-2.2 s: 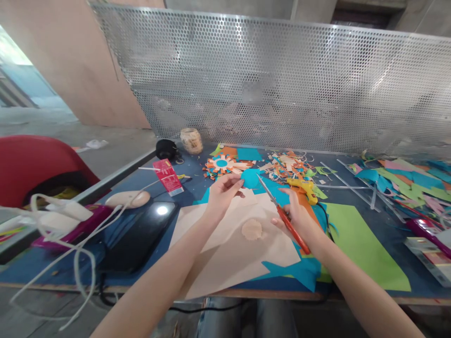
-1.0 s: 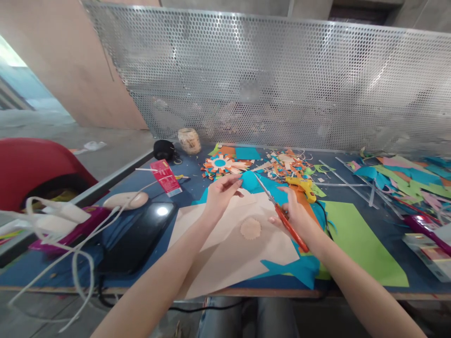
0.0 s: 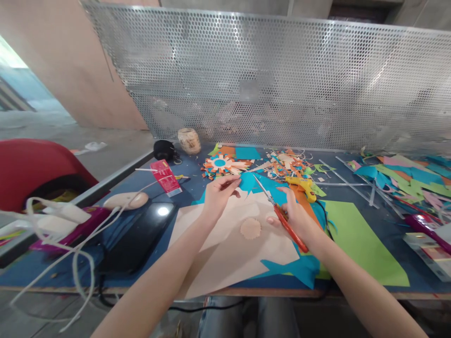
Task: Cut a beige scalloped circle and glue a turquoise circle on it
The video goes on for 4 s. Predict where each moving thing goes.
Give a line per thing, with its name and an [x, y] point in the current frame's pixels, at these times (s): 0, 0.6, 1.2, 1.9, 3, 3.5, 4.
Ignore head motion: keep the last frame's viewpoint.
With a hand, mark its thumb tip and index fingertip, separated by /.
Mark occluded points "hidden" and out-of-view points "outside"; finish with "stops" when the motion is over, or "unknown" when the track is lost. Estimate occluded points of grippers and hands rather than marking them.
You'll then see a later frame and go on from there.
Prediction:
scissors with red and yellow handles: [278, 210] [279, 210] [278, 210] [278, 210] [283, 206] [301, 165] [287, 197]
right hand: [265, 215]/[275, 190] [266, 215]/[276, 189] [265, 216]/[274, 191] [265, 215]/[274, 191] [271, 206]/[281, 187] [292, 162]/[295, 157] [278, 198]/[280, 190]

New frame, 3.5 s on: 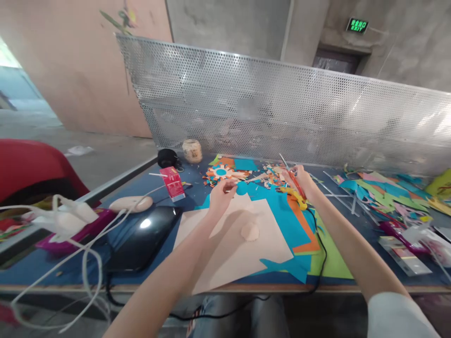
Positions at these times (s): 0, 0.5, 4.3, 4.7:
scissors with red and yellow handles: [293, 177] [281, 205] [274, 225] [273, 225]
right hand: [286, 174]/[288, 170] [274, 206]/[275, 199] unknown

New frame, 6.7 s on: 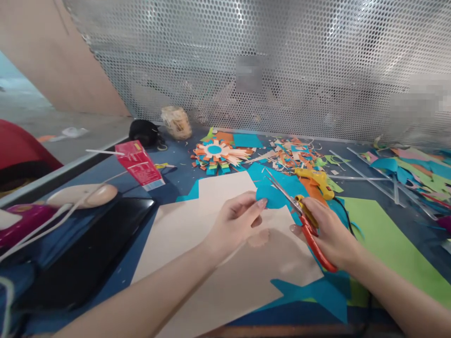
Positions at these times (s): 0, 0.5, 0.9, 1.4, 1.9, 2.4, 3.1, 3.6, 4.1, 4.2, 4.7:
scissors with red and yellow handles: [303, 216] [306, 223] [305, 226] [308, 229] stops
turquoise paper circle: [268, 196] [260, 184] [265, 196] [259, 195] [264, 202] [255, 194] [262, 204] [262, 204] [261, 201] [260, 200] [260, 197]
left hand: [272, 200]/[266, 214] [262, 195]/[263, 212] [274, 208]/[271, 212] [269, 201]/[268, 208] [274, 207]/[269, 214] [268, 199]/[262, 206] [273, 207]/[271, 214] [271, 208]/[269, 217] [269, 207]/[268, 214] [271, 206]/[268, 213] [270, 203]/[265, 212]
right hand: [288, 220]/[307, 224] [292, 224]/[302, 222] [291, 229]/[298, 225] [293, 236]/[306, 241] [291, 239]/[289, 238] [292, 240]/[307, 245] [289, 243]/[303, 247] [290, 244]/[308, 248] [290, 242]/[294, 240] [289, 242]/[294, 242] [291, 237]/[295, 243]

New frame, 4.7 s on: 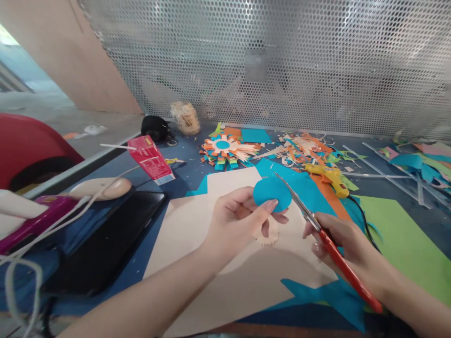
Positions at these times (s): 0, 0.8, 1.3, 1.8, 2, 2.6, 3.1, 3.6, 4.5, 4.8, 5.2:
turquoise paper circle: [272, 194] [269, 189] [270, 189] [271, 189] [271, 187] [274, 188] [274, 188] [272, 187] [275, 185] [268, 183] [270, 187]
left hand: [282, 201]/[277, 210] [272, 193]/[270, 202] [271, 193]/[264, 201] [273, 193]/[265, 202] [269, 189]/[262, 192] [272, 193]/[262, 191] [268, 193]/[264, 193] [264, 187]/[259, 183] [265, 187]/[263, 181] [257, 182]/[258, 175] [260, 184]/[263, 178]
right hand: [303, 237]/[307, 243] [303, 238]/[316, 247] [302, 237]/[309, 244] [302, 236]/[313, 246] [303, 236]/[317, 247] [304, 232]/[313, 243] [306, 229]/[311, 240] [305, 233]/[321, 246] [303, 229]/[316, 242] [303, 231]/[328, 246] [301, 231]/[320, 244]

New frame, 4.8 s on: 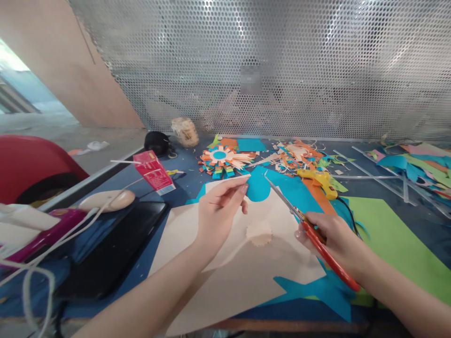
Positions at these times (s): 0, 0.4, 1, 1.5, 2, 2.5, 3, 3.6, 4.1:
scissors with red and yellow handles: [305, 223] [305, 223] [304, 223] [304, 222] [307, 225] [309, 227] [311, 231] stops
turquoise paper circle: [258, 188] [260, 191] [258, 190] [264, 191] [261, 188] [266, 199] [266, 199] [263, 193] [267, 204]
left hand: [247, 187]/[249, 181] [251, 189]/[254, 184] [247, 186]/[252, 180] [263, 195]/[257, 177] [262, 193]/[251, 191] [274, 206]/[257, 208] [273, 204]/[258, 210] [265, 199]/[260, 211] [278, 213]/[275, 217]
right hand: [292, 231]/[315, 243] [290, 230]/[309, 242] [291, 230]/[313, 242] [290, 231]/[314, 241] [293, 231]/[299, 241] [293, 232]/[296, 238] [296, 238]/[295, 244] [295, 243]/[299, 247] [296, 239]/[300, 247]

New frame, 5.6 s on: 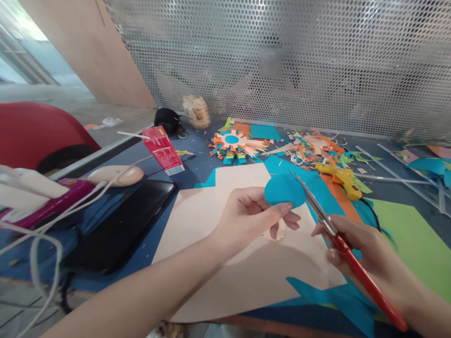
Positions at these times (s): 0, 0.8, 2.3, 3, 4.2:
turquoise paper circle: [285, 192] [284, 191] [280, 184] [282, 186] [279, 179]
left hand: [302, 205]/[293, 212] [297, 204]/[293, 210] [291, 192]/[281, 204] [295, 195]/[270, 214] [280, 183]/[272, 199]
right hand: [317, 245]/[314, 240] [315, 243]/[316, 244] [319, 243]/[328, 254] [320, 242]/[320, 246] [317, 238]/[333, 255]

